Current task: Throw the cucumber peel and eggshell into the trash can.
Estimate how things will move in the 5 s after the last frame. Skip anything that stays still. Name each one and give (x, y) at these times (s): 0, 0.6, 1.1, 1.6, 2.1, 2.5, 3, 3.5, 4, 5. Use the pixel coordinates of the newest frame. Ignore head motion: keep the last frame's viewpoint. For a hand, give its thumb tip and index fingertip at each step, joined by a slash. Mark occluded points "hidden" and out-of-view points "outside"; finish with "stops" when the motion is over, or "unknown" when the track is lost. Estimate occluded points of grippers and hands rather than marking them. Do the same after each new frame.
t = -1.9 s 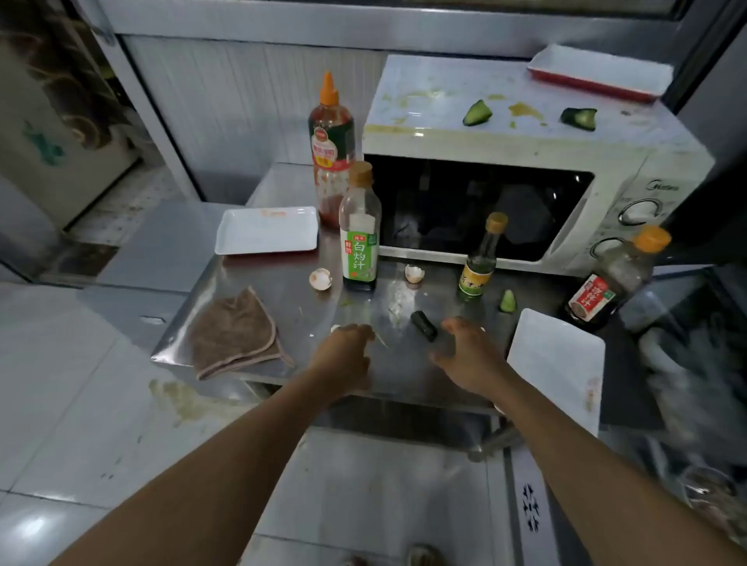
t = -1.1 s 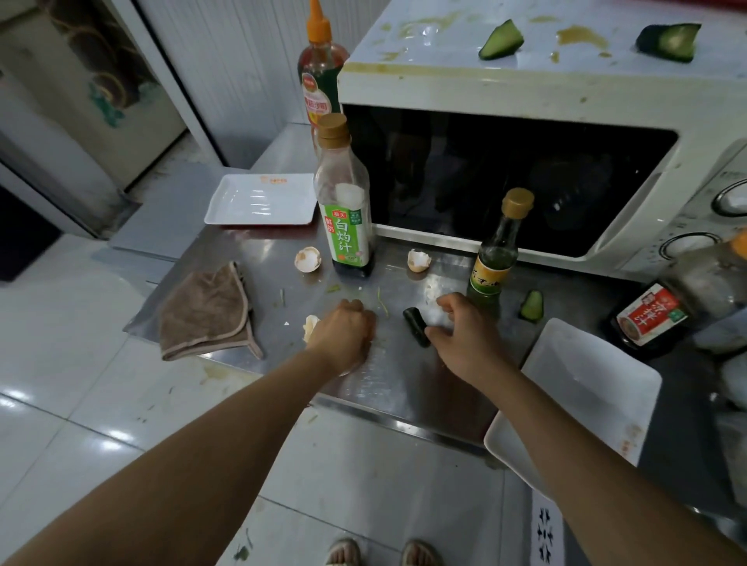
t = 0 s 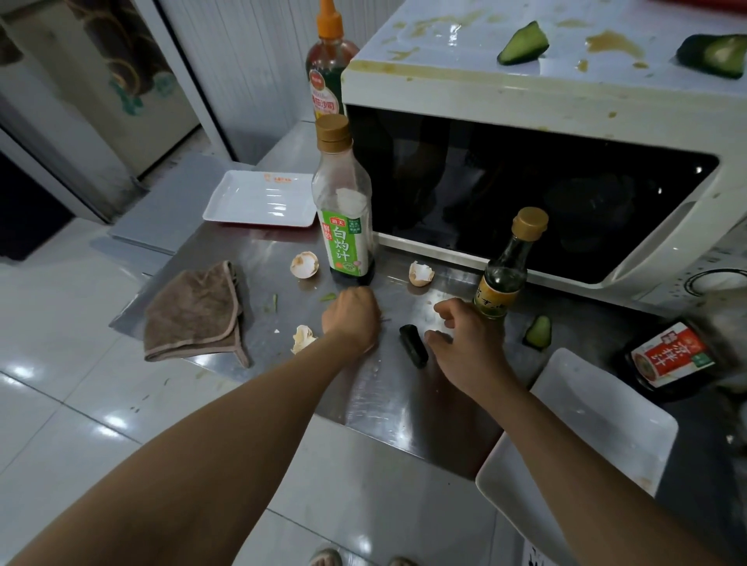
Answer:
dark green cucumber strip: (413, 345) (404, 333) (396, 314) (390, 312) (362, 308) (368, 308) (371, 309) (371, 310) (408, 312) (658, 385)
thin cucumber peel shreds: (357, 304) (320, 298) (331, 295) (317, 291) (266, 291) (284, 298) (286, 302) (271, 294) (286, 280) (538, 327)
left hand: (364, 309)/(364, 305) (308, 302)/(313, 301) (319, 295)/(330, 295) (303, 292)/(310, 292) (258, 289)/(258, 289) (274, 300)/(274, 300) (271, 304)/(279, 297) (266, 302)/(273, 295) (291, 290)/(298, 281) (515, 322)/(537, 329)
right hand: (426, 328)/(433, 303) (401, 335)/(413, 316) (394, 316)/(399, 294) (385, 315)/(391, 296) (359, 312)/(362, 292) (365, 312)/(368, 295) (368, 312)/(371, 295) (369, 312)/(371, 295) (409, 318)/(414, 295) (656, 391)/(656, 366)

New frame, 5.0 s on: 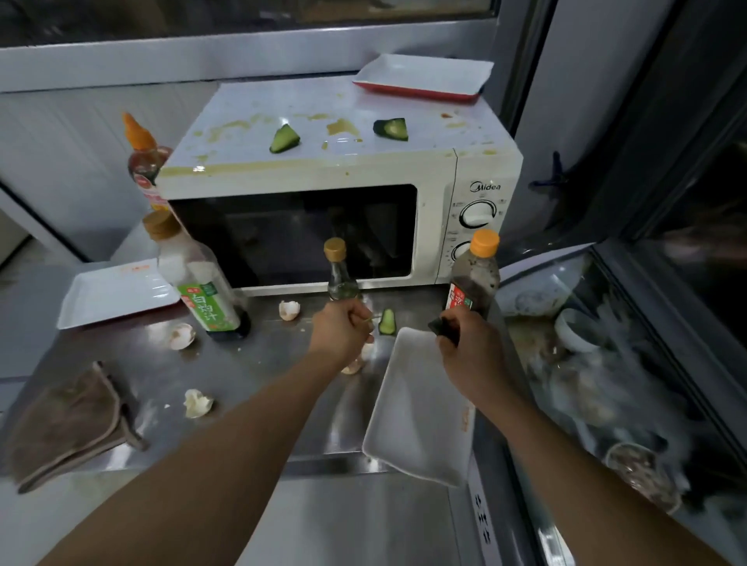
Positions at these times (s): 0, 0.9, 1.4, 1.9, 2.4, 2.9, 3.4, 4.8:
dark green cucumber strip: (442, 328) (441, 330) (441, 332) (442, 335) (438, 336) (436, 335) (424, 323) (404, 108)
small pale cucumber piece: (388, 322) (389, 314) (387, 317) (388, 319) (390, 321) (388, 322) (368, 314) (282, 138)
thin cucumber peel shreds: (370, 319) (393, 308) (391, 310) (393, 313) hidden hidden hidden hidden
left hand: (355, 321)/(368, 320) (395, 323)/(388, 309) (387, 326)/(389, 309) (389, 328)/(393, 311) (387, 330)/(393, 311) (386, 327)/(391, 309) (364, 318)/(373, 301) (284, 140)/(289, 116)
right hand: (442, 332)/(440, 316) (436, 334)/(435, 317) (438, 336)/(435, 320) (437, 338)/(435, 321) (434, 338)/(431, 324) (431, 339)/(429, 324) (421, 327)/(418, 308) (406, 112)/(402, 95)

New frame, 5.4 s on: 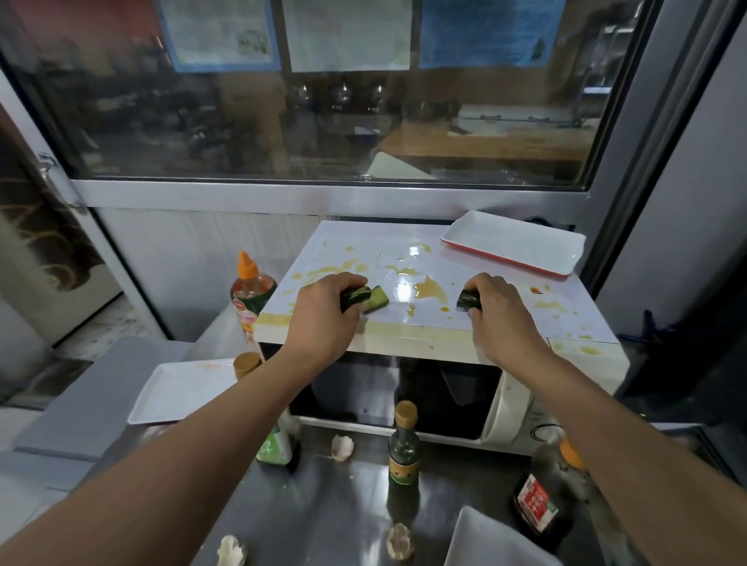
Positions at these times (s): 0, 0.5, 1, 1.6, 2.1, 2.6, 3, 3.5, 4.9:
dark green cucumber strip: (468, 300) (460, 289) (451, 277) (451, 278) (454, 281) (459, 278) (471, 299) (489, 563) hidden
small pale cucumber piece: (356, 295) (353, 291) (377, 286) (376, 288) (377, 287) (375, 280) (369, 291) (351, 455) hidden
green cucumber wedge: (375, 300) (375, 300) (381, 300) (378, 299) (379, 297) (377, 292) (372, 304) (349, 478) hidden
left hand: (356, 301)/(362, 277) (352, 296)/(358, 271) (378, 293)/(382, 270) (384, 300)/(382, 271) (377, 297)/(382, 272) (372, 291)/(379, 261) (369, 306)/(379, 269) (338, 489)/(380, 428) unknown
right hand: (476, 307)/(468, 289) (468, 303)/(467, 282) (458, 287)/(454, 265) (456, 286)/(454, 263) (460, 288)/(456, 265) (463, 289)/(459, 264) (471, 314)/(468, 285) outside/(498, 520) unknown

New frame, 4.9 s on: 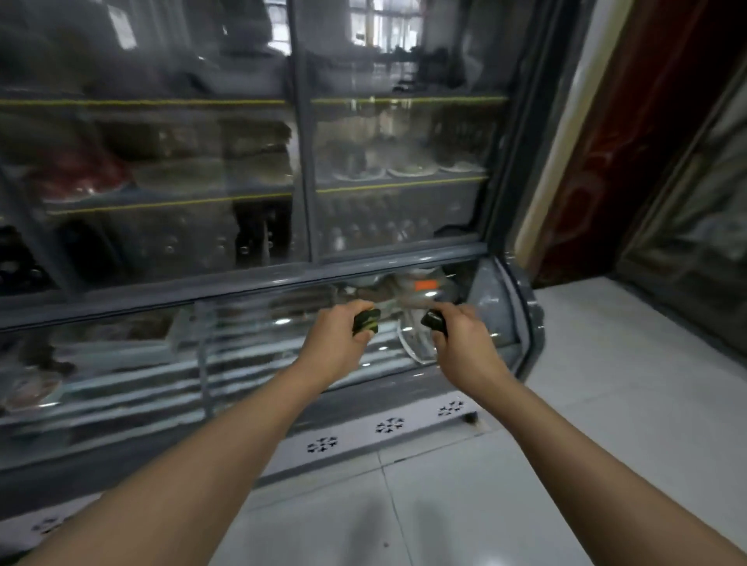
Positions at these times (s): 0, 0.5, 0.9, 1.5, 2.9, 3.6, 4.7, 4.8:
dark green cucumber strip: (433, 320) (633, 311) (714, 270) outside (705, 189) (630, 195) (572, 243) (566, 254)
small pale cucumber piece: (366, 317) (569, 295) (645, 254) (726, 236) (683, 190) (622, 199) (573, 248) (568, 259)
green cucumber wedge: (369, 327) (569, 303) (644, 261) (726, 242) (685, 194) (625, 201) (576, 249) (570, 260)
left hand: (372, 328)/(378, 303) (577, 303)/(587, 283) (651, 262)/(660, 248) (735, 240)/(740, 228) (689, 193)/(681, 186) (628, 200)/(618, 197) (578, 248)/(568, 246) (571, 259)/(562, 257)
right hand: (436, 329)/(432, 310) (643, 313)/(636, 299) (720, 272)/(714, 262) outside (709, 189)/(700, 185) (635, 194)/(626, 194) (575, 243)/(567, 243) (570, 253)/(561, 254)

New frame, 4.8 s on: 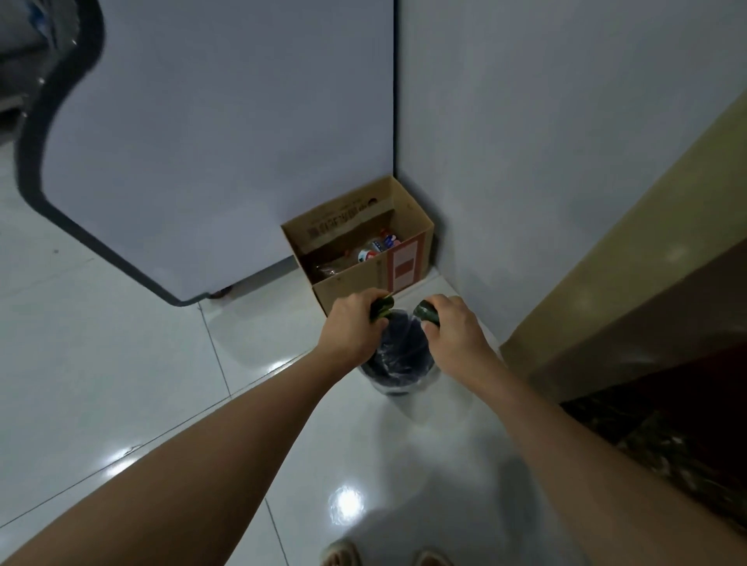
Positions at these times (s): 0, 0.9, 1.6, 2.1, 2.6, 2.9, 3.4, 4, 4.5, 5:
dark green cucumber strip: (426, 312) (394, 353) hidden hidden hidden hidden hidden hidden hidden hidden
small pale cucumber piece: (382, 305) (381, 344) hidden hidden hidden hidden hidden hidden hidden hidden
left hand: (385, 314)/(388, 289) (377, 351)/(382, 335) (371, 313)/(366, 284) (283, 161)/(277, 124) outside unknown
right hand: (424, 317)/(425, 298) (390, 361)/(395, 343) (390, 348)/(393, 314) (342, 221)/(341, 169) outside unknown

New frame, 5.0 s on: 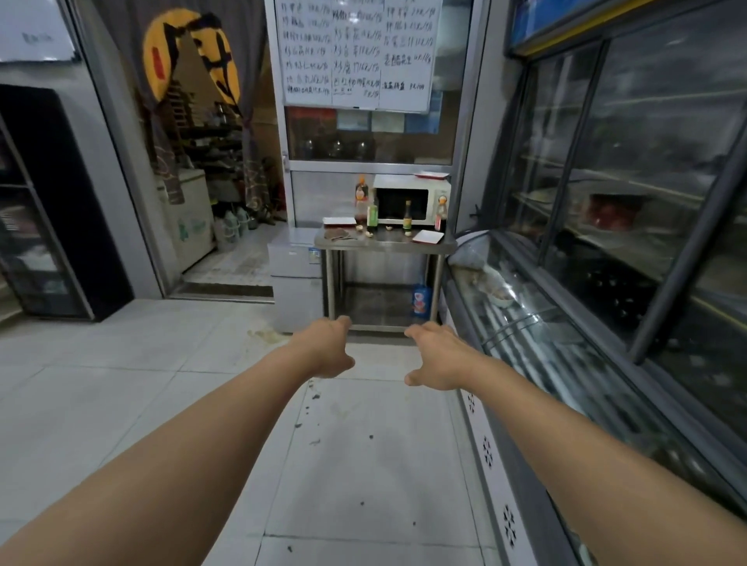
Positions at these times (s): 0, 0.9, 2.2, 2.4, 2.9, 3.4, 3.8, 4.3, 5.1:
brownish eggshell half: hidden (407, 233) (407, 233) (407, 233) (407, 233) (407, 233) (402, 233) (394, 231) (392, 226)
left hand: (351, 357)/(347, 322) (389, 251)/(384, 238) (379, 214)/(376, 209) (378, 218)/(374, 213) (379, 223)/(377, 219) (379, 228)/(376, 223) (372, 232)/(369, 226) (373, 237)/(370, 235) (364, 226)/(359, 223)
right hand: (403, 376)/(407, 325) (409, 249)/(412, 231) (401, 212)/(403, 205) (402, 215)/(404, 211) (406, 226)/(410, 223) (405, 235)/(406, 231) (401, 234)/(401, 233) (393, 232)/(393, 229) (390, 227)/(392, 224)

